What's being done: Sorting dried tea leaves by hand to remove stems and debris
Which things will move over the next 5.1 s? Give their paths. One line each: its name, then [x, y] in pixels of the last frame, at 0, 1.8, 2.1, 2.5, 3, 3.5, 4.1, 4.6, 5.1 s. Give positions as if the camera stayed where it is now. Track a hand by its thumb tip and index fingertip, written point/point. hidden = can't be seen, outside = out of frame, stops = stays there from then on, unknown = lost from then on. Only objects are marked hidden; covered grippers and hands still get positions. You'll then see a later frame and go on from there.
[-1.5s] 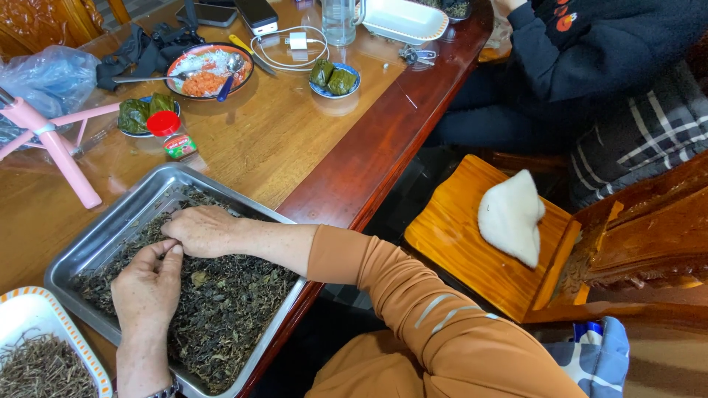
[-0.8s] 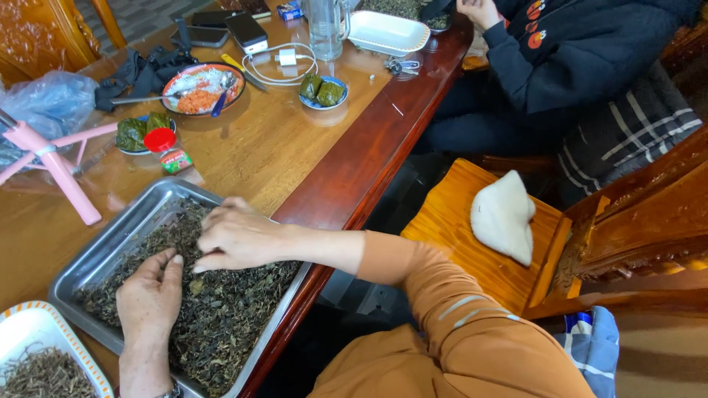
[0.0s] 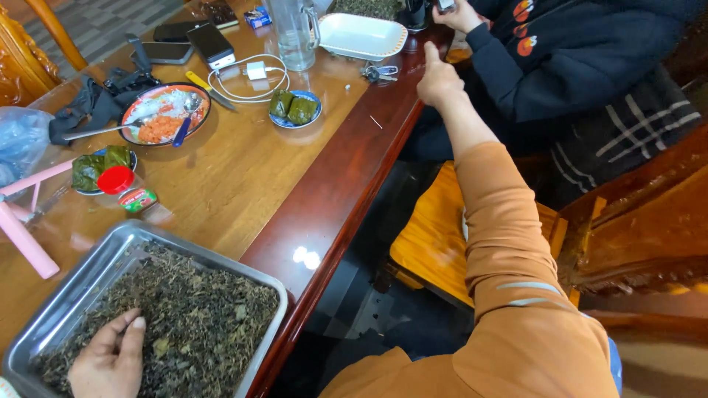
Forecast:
right hand: [424, 86]/[428, 44] [436, 47]/[422, 11] [440, 46]/[431, 14] [323, 139]/[322, 150] [162, 267]/[156, 275] [150, 300]/[132, 302] [151, 321]/[162, 312] [154, 297]/[137, 302] [149, 292]/[139, 301]

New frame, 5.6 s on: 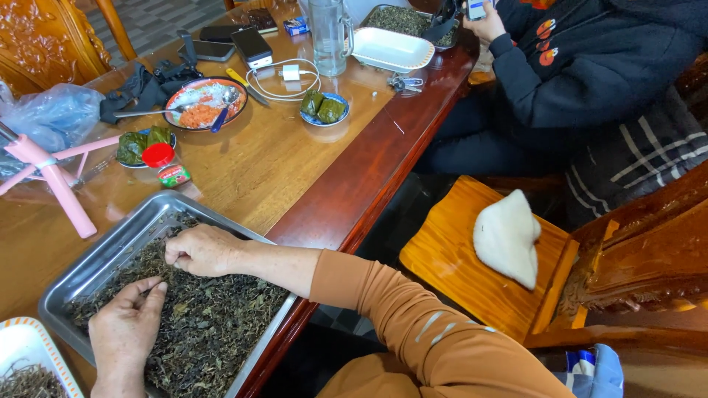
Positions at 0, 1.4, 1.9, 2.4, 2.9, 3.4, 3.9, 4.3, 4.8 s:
left hand: [163, 288]/[159, 282] [172, 289]/[164, 280] [178, 289]/[165, 277] [172, 284]/[163, 283] stops
right hand: [176, 266]/[171, 267] [169, 272]/[175, 271] [161, 277]/[173, 271] [157, 278]/[185, 268] [157, 278]/[185, 270] [160, 274]/[181, 271] [159, 275]/[184, 271] [161, 274]/[185, 270] [157, 274]/[176, 275]

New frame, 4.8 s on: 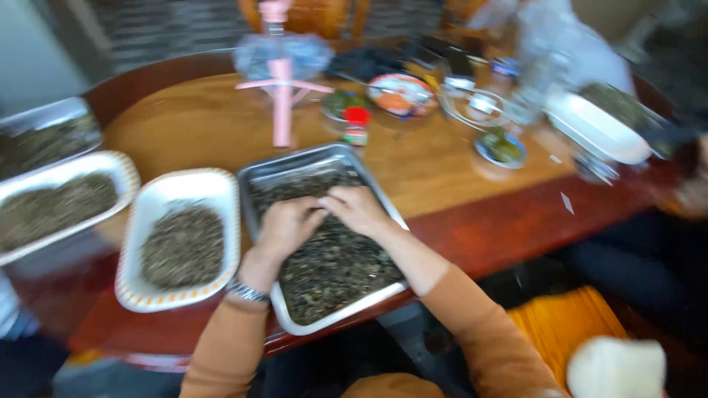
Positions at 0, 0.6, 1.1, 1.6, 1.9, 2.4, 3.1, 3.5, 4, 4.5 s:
small dried tea sprig: [321, 206] [323, 205] [322, 203] [320, 200] [316, 194] [297, 186] hidden hidden hidden hidden
left hand: [324, 212]/[323, 205] [323, 212]/[323, 205] [320, 212]/[321, 204] [320, 207]/[319, 199] [312, 199]/[315, 194] [297, 193]/[297, 184] [269, 173]/[282, 176] [216, 176]/[248, 172] [192, 182]/[229, 174] [209, 177]/[240, 174]
right hand: [322, 200]/[331, 209] [323, 196]/[329, 210] [321, 204]/[327, 207] [326, 196]/[333, 207] [332, 183]/[329, 190] [322, 213]/[324, 209] [333, 216]/[330, 211] [324, 211]/[319, 215] [292, 196]/[281, 212] [267, 248]/[267, 219]

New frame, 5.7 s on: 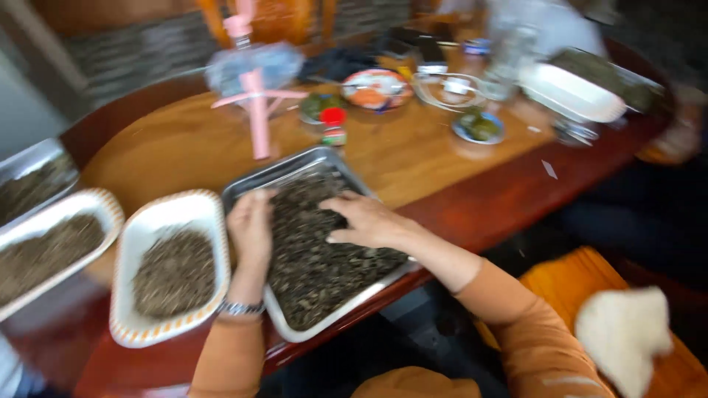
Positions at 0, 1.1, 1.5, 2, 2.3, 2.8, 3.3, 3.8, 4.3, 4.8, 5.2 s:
left hand: [263, 191]/[270, 189] [234, 186]/[263, 192] [233, 187]/[259, 191] [220, 189]/[246, 190] [221, 188]/[246, 190] [230, 187]/[255, 192] [247, 188]/[266, 195] [262, 191]/[272, 197] [285, 200]/[288, 200] stops
right hand: [330, 237]/[321, 204] [361, 233]/[355, 216] [315, 226]/[302, 213] [335, 216]/[327, 220] [341, 220]/[337, 224] [330, 202]/[328, 200] [346, 231]/[345, 229] [346, 227]/[350, 230] [336, 209]/[334, 202] [319, 220]/[320, 219] [321, 236]/[324, 231]

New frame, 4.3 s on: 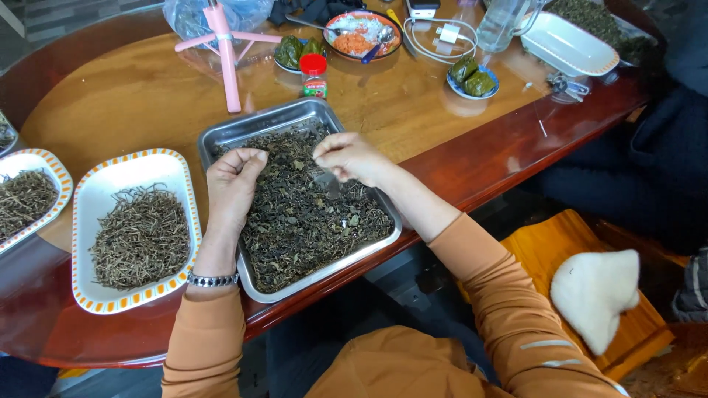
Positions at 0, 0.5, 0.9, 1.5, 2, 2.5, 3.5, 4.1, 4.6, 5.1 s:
left hand: [264, 152]/[267, 152] [267, 153]/[268, 152] [267, 155]/[267, 152] [270, 157]/[268, 153] [266, 161]/[269, 159] [260, 158]/[262, 154] [277, 210]/[274, 206] [251, 216]/[255, 217] [256, 244]/[255, 232] [255, 239]/[253, 229]
right hand: [320, 163]/[318, 156] [302, 176]/[303, 174] [305, 193]/[307, 188] [294, 147]/[304, 154] [293, 165]/[288, 160] [300, 162]/[296, 159] [318, 172]/[316, 169] [320, 180]/[314, 175] [273, 234]/[259, 225] [302, 182]/[291, 175]

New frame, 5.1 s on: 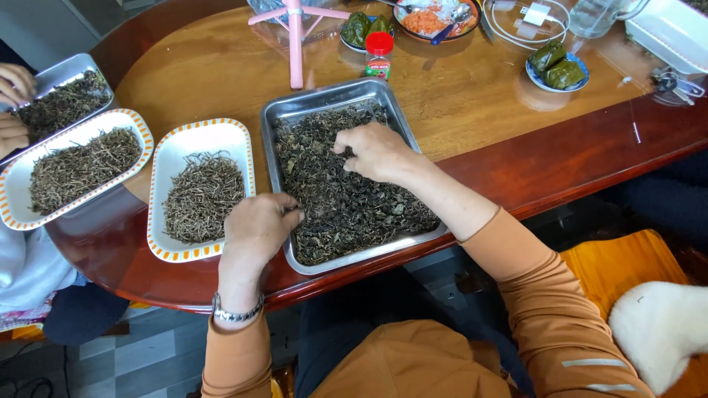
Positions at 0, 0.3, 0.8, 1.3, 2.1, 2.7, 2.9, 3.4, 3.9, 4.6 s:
left hand: [298, 215]/[297, 205] [312, 176]/[314, 171] [321, 181]/[320, 177] [313, 173]/[308, 167] [343, 187]/[347, 174] [336, 176]/[337, 172] [329, 168]/[331, 162] [332, 186]/[336, 181] [329, 184]/[329, 177] [336, 192]/[338, 183]
right hand: [349, 165]/[339, 157] [338, 170]/[331, 168] [346, 173]/[333, 175] [340, 150]/[341, 149] [363, 156]/[362, 150] [377, 188]/[379, 186] [372, 162]/[370, 162] [363, 173]/[360, 171] [352, 178]/[353, 182] [380, 149]/[379, 163]

